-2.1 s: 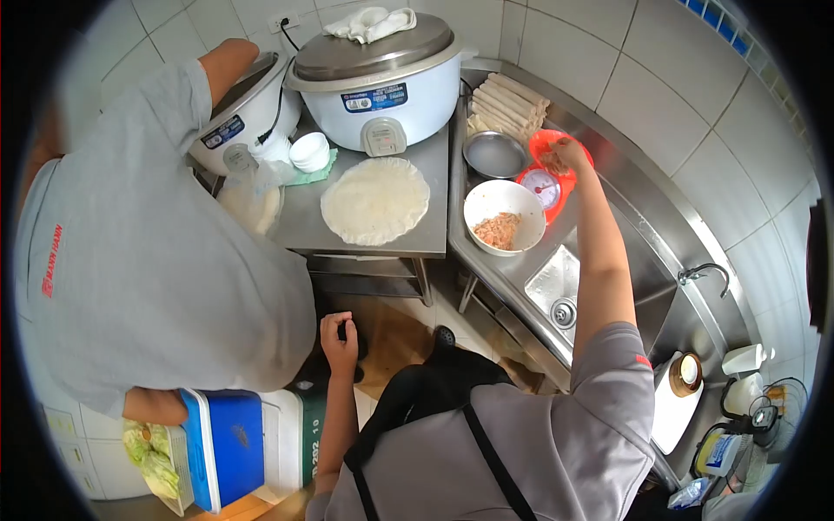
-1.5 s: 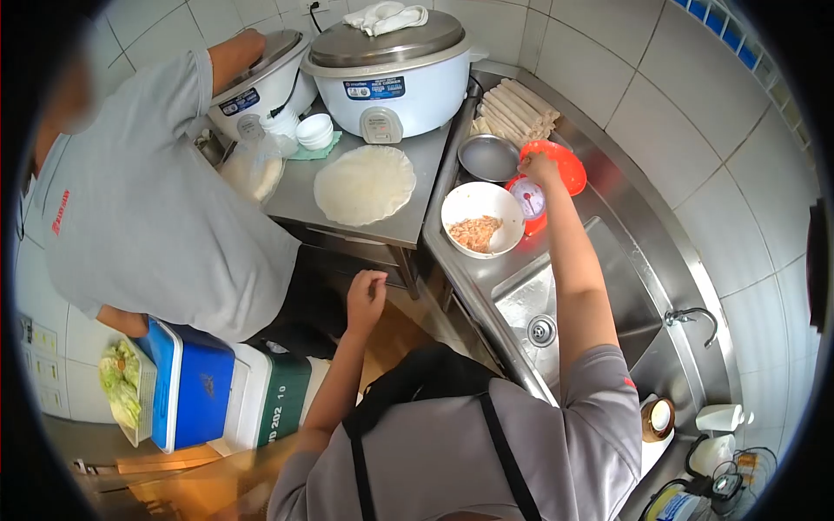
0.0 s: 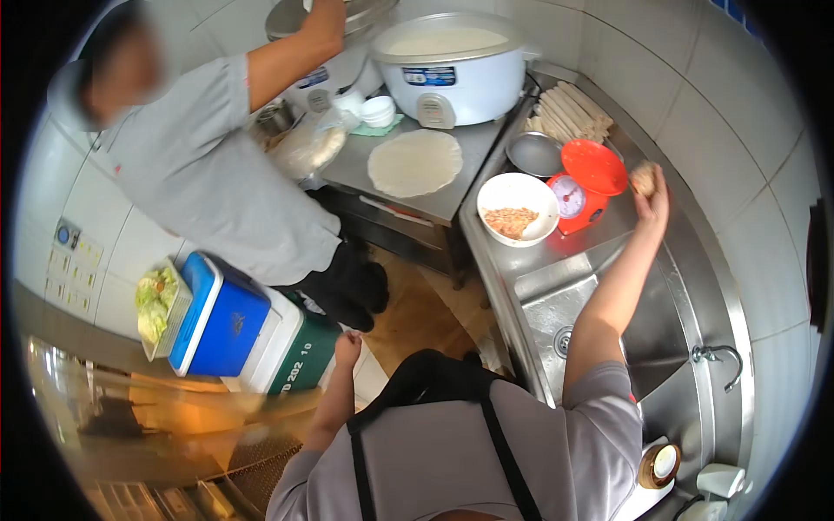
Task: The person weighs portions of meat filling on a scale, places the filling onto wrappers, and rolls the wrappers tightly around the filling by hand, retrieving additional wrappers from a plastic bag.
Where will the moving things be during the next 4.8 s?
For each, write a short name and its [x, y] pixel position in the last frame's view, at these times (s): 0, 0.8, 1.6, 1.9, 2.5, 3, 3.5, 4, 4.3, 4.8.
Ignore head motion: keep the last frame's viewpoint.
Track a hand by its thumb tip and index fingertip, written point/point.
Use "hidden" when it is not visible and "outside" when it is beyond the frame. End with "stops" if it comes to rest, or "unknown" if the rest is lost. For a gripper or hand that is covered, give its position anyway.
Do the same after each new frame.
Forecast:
portion of meat filling: [644, 180] [488, 246] [372, 292] [407, 298] [449, 259] [432, 276] [400, 276] [450, 317] [472, 332] [510, 362]
left hand: [357, 336]/[357, 335] [359, 478]/[358, 478] [381, 509]/[383, 506] [374, 510]/[376, 509] [374, 517]/[378, 515] [377, 517]/[380, 515] outside [370, 507]/[373, 505] [352, 494]/[357, 496] [355, 474]/[358, 475]
right hand: [657, 168]/[650, 163] [498, 232]/[485, 223] [370, 271]/[363, 274] [419, 274]/[402, 278] [466, 249]/[439, 244] [448, 260]/[422, 257] [412, 262]/[386, 260] [468, 305]/[442, 294] [494, 324]/[472, 309] [535, 351]/[515, 343]

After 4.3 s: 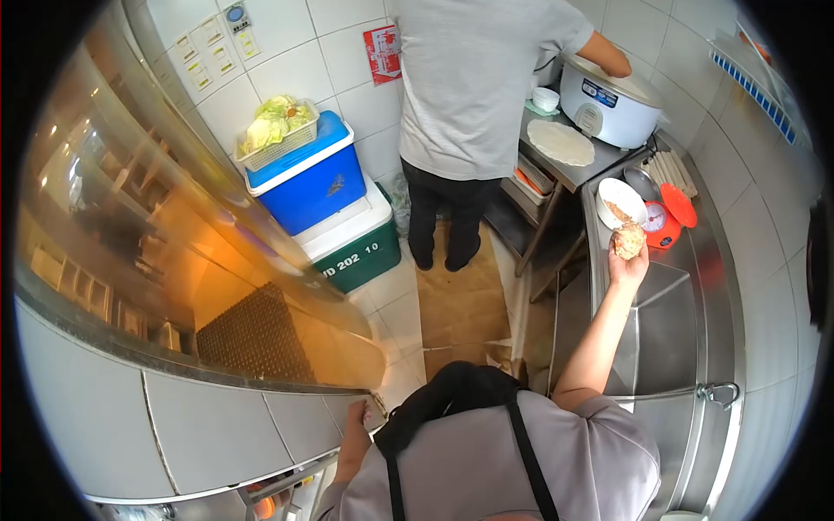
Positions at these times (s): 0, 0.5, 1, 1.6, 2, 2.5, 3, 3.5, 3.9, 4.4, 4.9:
portion of meat filling: [628, 240] [642, 269] [669, 306] [657, 294] [653, 293] [658, 297] [663, 300] [667, 303] [671, 304] [659, 289] [658, 281]
left hand: [365, 398]/[368, 403] [384, 376]/[385, 379] [407, 350]/[407, 353] [397, 361]/[397, 365] [396, 363]/[396, 367] [397, 364]/[398, 366] [399, 359]/[400, 361] [401, 357]/[400, 360] [400, 355]/[398, 363] [387, 354]/[386, 361] [392, 324]/[393, 326]
right hand: [643, 239]/[637, 223] [657, 266]/[652, 254] [684, 306]/[681, 292] [673, 294]/[669, 279] [669, 291]/[665, 278] [672, 296]/[669, 282] [678, 302]/[675, 286] [681, 304]/[679, 291] [684, 308]/[680, 288] [672, 292]/[666, 273] [673, 282]/[670, 267]

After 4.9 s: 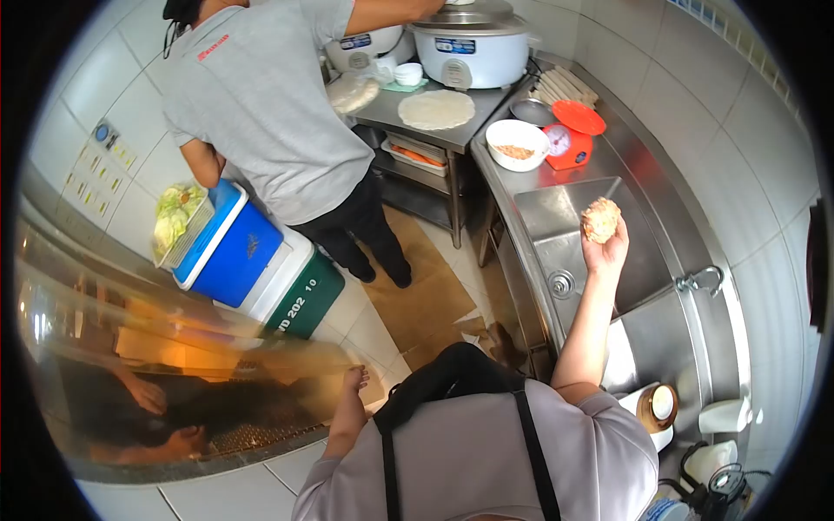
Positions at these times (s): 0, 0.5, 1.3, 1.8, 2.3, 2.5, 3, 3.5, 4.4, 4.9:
portion of meat filling: [601, 220] [643, 266] [665, 316] [636, 269] [631, 239] [622, 220] [500, 96] [426, 94] [433, 104] [426, 101]
left hand: [363, 365]/[365, 366] [402, 314]/[405, 315] [540, 162]/[539, 155] [504, 98]/[503, 93] [506, 85]/[508, 80] [478, 70]/[480, 66] [424, 53]/[422, 49] [414, 92]/[415, 89] [426, 106]/[435, 95] [417, 104]/[422, 97]
right hand: [618, 215]/[608, 202] [660, 263]/[654, 250] [678, 318]/[675, 305] [649, 271]/[646, 259] [643, 241]/[641, 230] [634, 224]/[632, 211] [514, 90]/[505, 89] [431, 98]/[426, 91] [438, 111]/[441, 104] [426, 108]/[432, 101]

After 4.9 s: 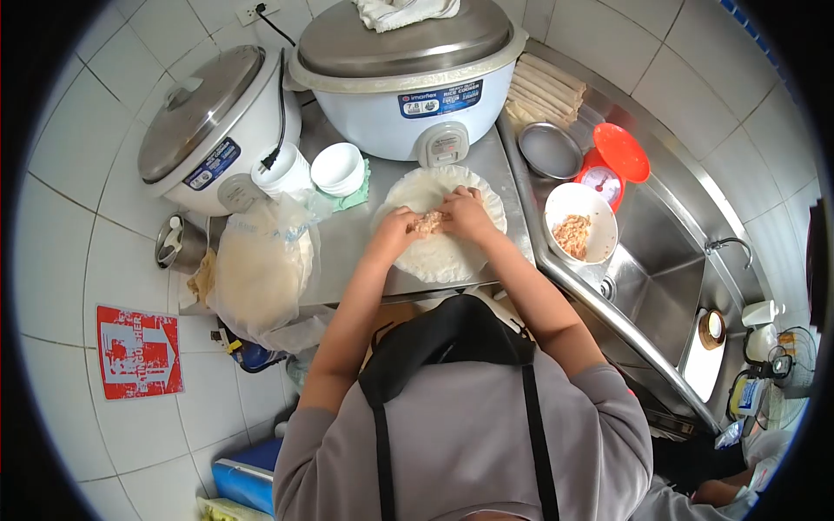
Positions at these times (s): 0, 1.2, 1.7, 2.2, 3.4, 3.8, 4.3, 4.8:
portion of meat filling: [430, 223] [432, 221] [452, 218] [454, 219] [429, 225] [434, 221] [446, 220] [446, 220]
left hand: [424, 238]/[421, 219] [432, 224]/[429, 215] [458, 222]/[458, 213] [473, 219]/[472, 205] [425, 236]/[419, 217] [414, 235]/[401, 206] [406, 222]/[391, 192] [378, 202]/[367, 182]
right hand: [438, 235]/[435, 214] [437, 232]/[439, 218] [463, 234]/[460, 211] [481, 226]/[483, 206] [436, 232]/[432, 220] [415, 235]/[410, 225] [572, 200]/[570, 197] [582, 218]/[581, 212]

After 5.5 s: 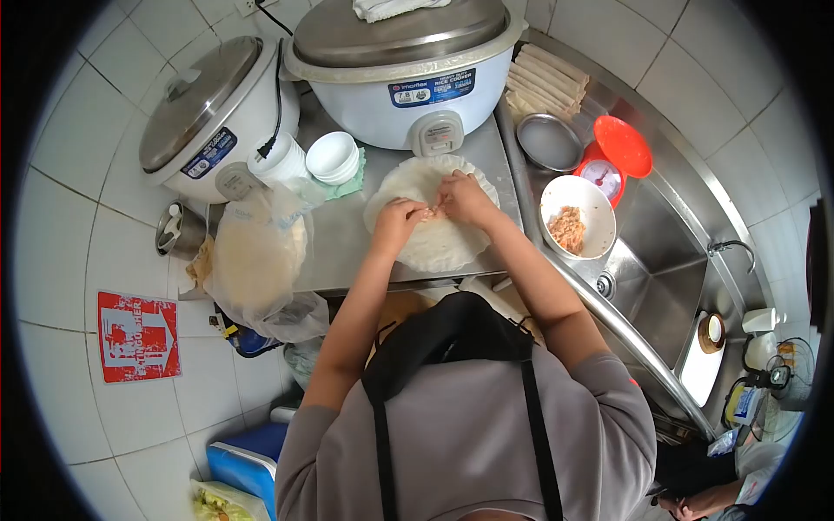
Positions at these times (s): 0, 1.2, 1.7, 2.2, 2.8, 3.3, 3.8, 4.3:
portion of meat filling: [429, 212] [432, 212] [432, 212] [432, 212] [423, 214] [436, 212] [439, 210] [446, 209]
left hand: [425, 213]/[424, 208] [399, 224]/[385, 200] [377, 199]/[372, 186] [386, 202]/[384, 190] [401, 229]/[398, 213] [407, 233]/[404, 204] [403, 231]/[398, 201] [397, 219]/[399, 206]
right hand: [443, 211]/[441, 205] [575, 185]/[578, 178] [574, 219]/[580, 210] [458, 192]/[453, 185] [412, 227]/[406, 210] [479, 211]/[476, 188] [483, 213]/[477, 185] [568, 211]/[575, 206]

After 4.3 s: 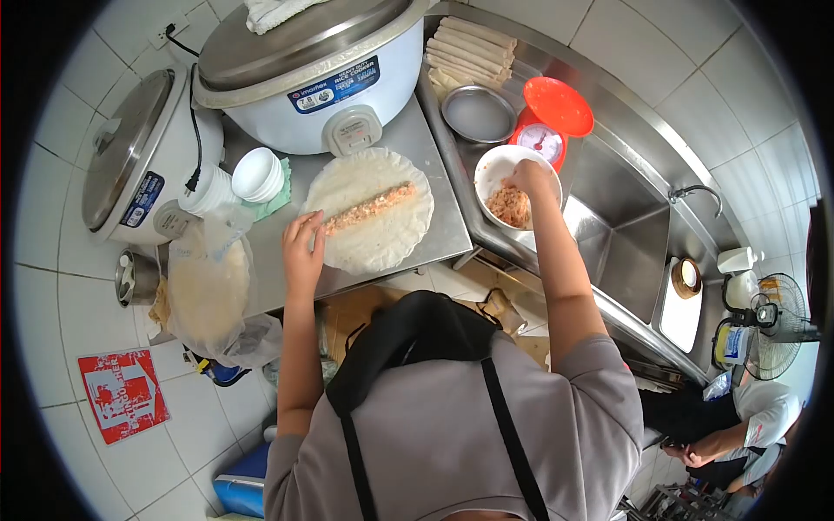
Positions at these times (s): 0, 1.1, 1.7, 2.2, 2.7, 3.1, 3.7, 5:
portion of meat filling: [370, 208] [355, 214] [355, 215] [359, 211] [359, 212] [355, 198] stops
round spring roll wrapper: [369, 211] [369, 211] [369, 211] [363, 206] [360, 192] [359, 182] [363, 186] [354, 195]
left hand: [323, 229]/[322, 215] [336, 236]/[328, 215] [339, 243]/[327, 215] [384, 245]/[379, 238] [330, 198]/[325, 191] [323, 180]/[316, 174] [322, 157]/[333, 171] [319, 161]/[334, 174]
right hand: [509, 181]/[517, 175] [344, 221]/[341, 215] [394, 205]/[387, 186] [424, 230]/[413, 224] [392, 155]/[386, 151] [353, 195]/[355, 194] [321, 228]/[319, 217] [412, 216]/[436, 185]

